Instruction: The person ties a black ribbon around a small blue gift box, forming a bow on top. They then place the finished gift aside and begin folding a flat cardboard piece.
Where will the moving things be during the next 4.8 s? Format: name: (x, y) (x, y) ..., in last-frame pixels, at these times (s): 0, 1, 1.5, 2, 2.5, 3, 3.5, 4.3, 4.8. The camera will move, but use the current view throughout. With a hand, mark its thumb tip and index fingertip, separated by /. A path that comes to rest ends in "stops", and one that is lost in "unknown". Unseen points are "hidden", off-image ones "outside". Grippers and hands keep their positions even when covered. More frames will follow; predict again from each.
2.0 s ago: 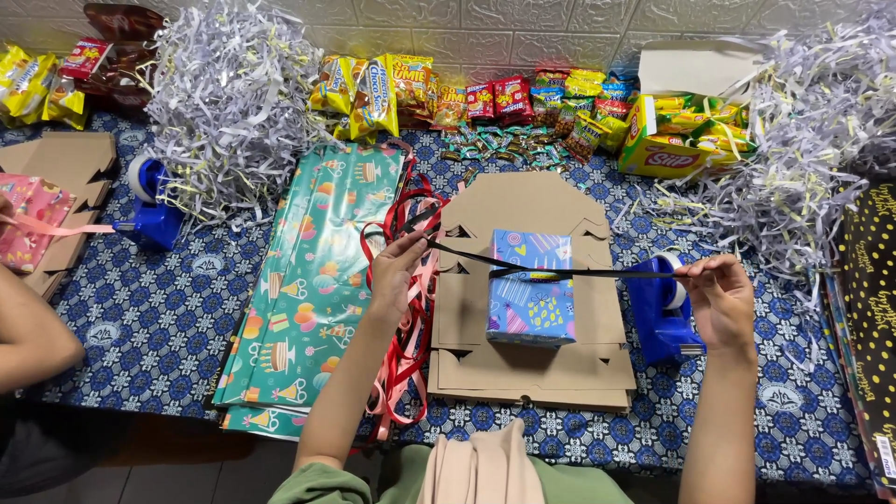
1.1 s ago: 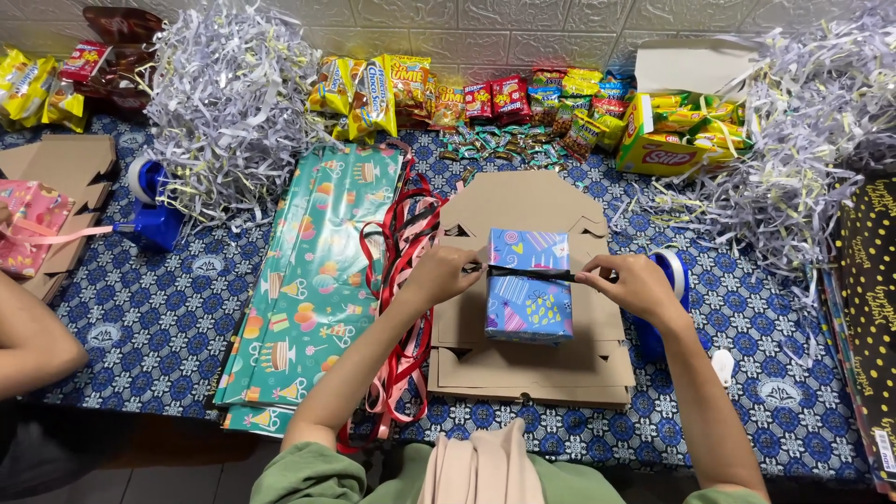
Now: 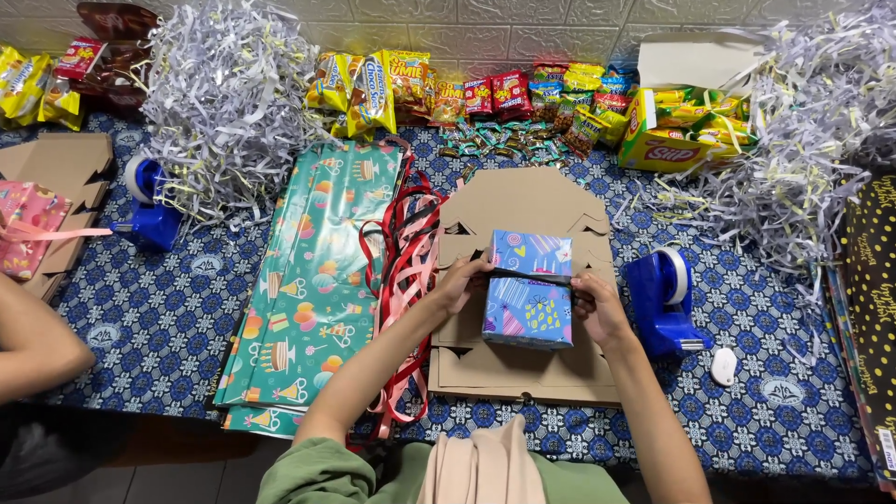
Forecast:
small blue patterned gift box: (529, 288) (534, 285) (533, 291) (537, 289) (552, 273) (534, 273) stops
black ribbon: (531, 276) (538, 277) (540, 282) (541, 278) (549, 264) (530, 259) stops
left hand: (497, 266)/(479, 269) (517, 283)/(498, 286) (515, 322)/(506, 314) (516, 324)/(501, 316) (505, 287)/(494, 287) (497, 258)/(477, 267) (507, 252)/(491, 263) stops
right hand: (574, 282)/(596, 292) (564, 283)/(578, 297) (570, 281)/(586, 285) (558, 253)/(580, 268) (590, 250)/(603, 271) (564, 260)/(582, 278) (564, 267)/(571, 276) (577, 265)/(591, 277) (568, 264)/(577, 263)

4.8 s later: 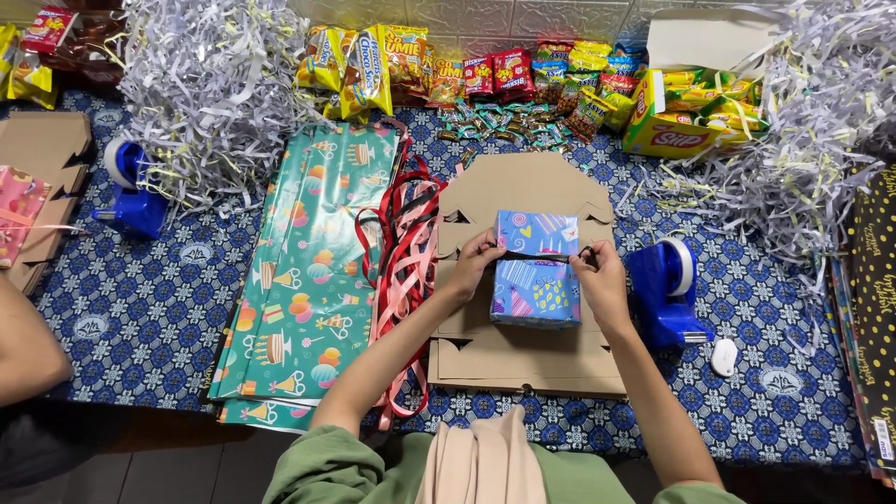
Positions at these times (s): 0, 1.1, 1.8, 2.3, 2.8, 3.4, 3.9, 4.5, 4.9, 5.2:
black ribbon: (536, 256) (518, 256) (519, 257) (518, 255) (511, 252) (515, 253) (514, 253) (516, 255) (530, 260) (550, 262)
left hand: (509, 245)/(492, 254) (484, 263)/(488, 256) (483, 269)/(486, 271) (491, 234)/(490, 259) (485, 236)/(488, 254) (488, 241)/(483, 237) (494, 274)/(485, 247) (485, 242)/(491, 249) (527, 269)/(524, 267) (552, 269)/(550, 265)
right hand: (574, 257)/(584, 256) (568, 264)/(536, 259) (566, 263)/(537, 259) (564, 264)/(538, 258) (562, 263)/(538, 260) (564, 264)/(538, 259) (565, 263)/(538, 259) (566, 264)/(539, 260) (570, 266)/(541, 260) (574, 270)/(550, 260)

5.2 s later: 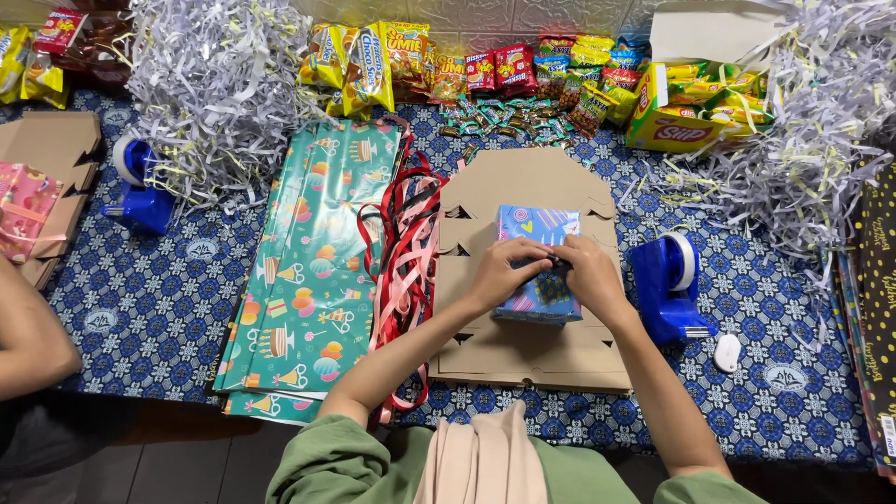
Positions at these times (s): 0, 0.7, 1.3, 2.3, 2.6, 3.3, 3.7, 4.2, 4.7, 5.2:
left hand: (551, 263)/(549, 260) (544, 242)/(545, 243) (538, 244)/(541, 232) (534, 250)/(540, 238) (532, 250)/(539, 240) (530, 249)/(537, 240) (517, 239)/(528, 228) (524, 250)/(536, 239) stops
right hand: (575, 265)/(551, 255) (579, 270)/(556, 260) (577, 266)/(548, 257) (586, 258)/(588, 256) (582, 248)/(583, 281) (552, 248)/(550, 254) (550, 251)/(550, 256) (555, 241)/(553, 243) (546, 254)/(551, 239) (552, 248)/(552, 237)

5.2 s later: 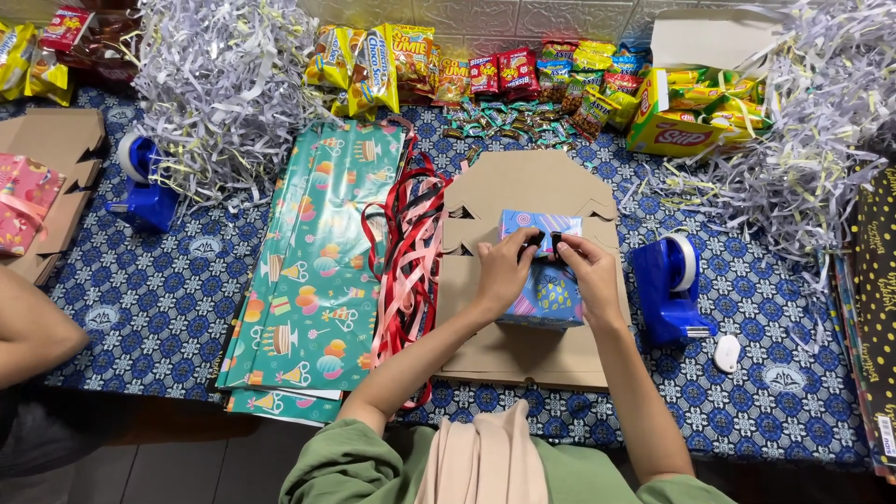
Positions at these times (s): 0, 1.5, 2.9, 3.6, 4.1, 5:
left hand: (533, 247)/(540, 232) (532, 247)/(534, 240) (534, 248)/(544, 242) (541, 247)/(544, 248) (545, 237)/(541, 245) (547, 252)/(549, 250)
right hand: (556, 247)/(557, 235) (559, 256)/(564, 235) (538, 259)/(554, 233) (540, 254)/(551, 248) (541, 252)/(552, 246) (546, 250)/(557, 248)

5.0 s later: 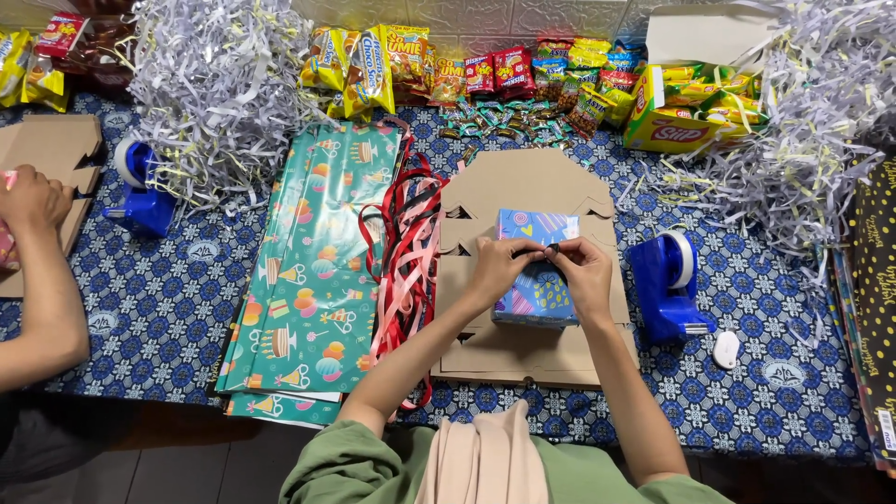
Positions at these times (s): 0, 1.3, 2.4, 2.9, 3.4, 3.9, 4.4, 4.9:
black ribbon: (549, 251) (550, 257) (540, 255) (544, 253) (543, 252) (542, 250) (542, 248) (529, 246)
left hand: (543, 252)/(545, 249) (546, 243)/(540, 251) (503, 232)/(508, 210) (506, 236)/(509, 214) (503, 216)/(500, 227) (517, 259)/(495, 227) (521, 260)/(509, 250) (517, 260)/(511, 251)
right hand: (543, 250)/(554, 247) (545, 245)/(551, 243) (559, 266)/(565, 270) (569, 263)/(575, 266) (559, 279)/(570, 269) (568, 284)/(592, 242) (562, 230)/(574, 227) (527, 250)/(528, 234)

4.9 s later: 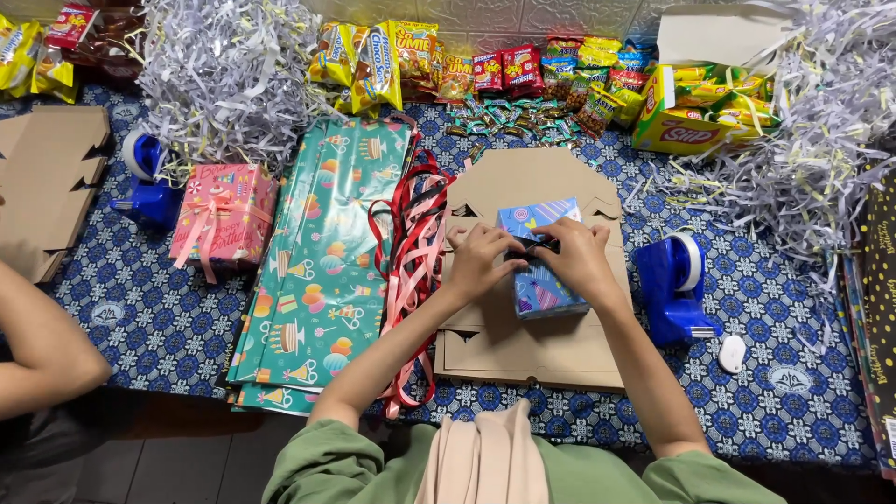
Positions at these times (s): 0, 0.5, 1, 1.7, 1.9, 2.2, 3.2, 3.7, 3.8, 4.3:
black ribbon: (536, 246) (543, 248) (560, 251) (569, 251) (566, 243) (563, 246) stops
left hand: (523, 260)/(518, 251) (526, 241)/(523, 238) (545, 232)/(556, 229) (577, 258)/(571, 254) (566, 231)/(561, 230) (570, 220)/(563, 232) (541, 274)/(515, 260) (550, 260)/(544, 250) (547, 247)/(542, 236) (549, 226)/(543, 217)
right hand: (534, 251)/(535, 234) (561, 261)/(561, 254) (553, 278)/(548, 275) (552, 277)/(548, 272) (554, 278)/(549, 275) (557, 276)/(554, 273) (561, 279)/(557, 275) (562, 280)/(559, 275) (562, 281)/(557, 274) (560, 282)/(557, 283)

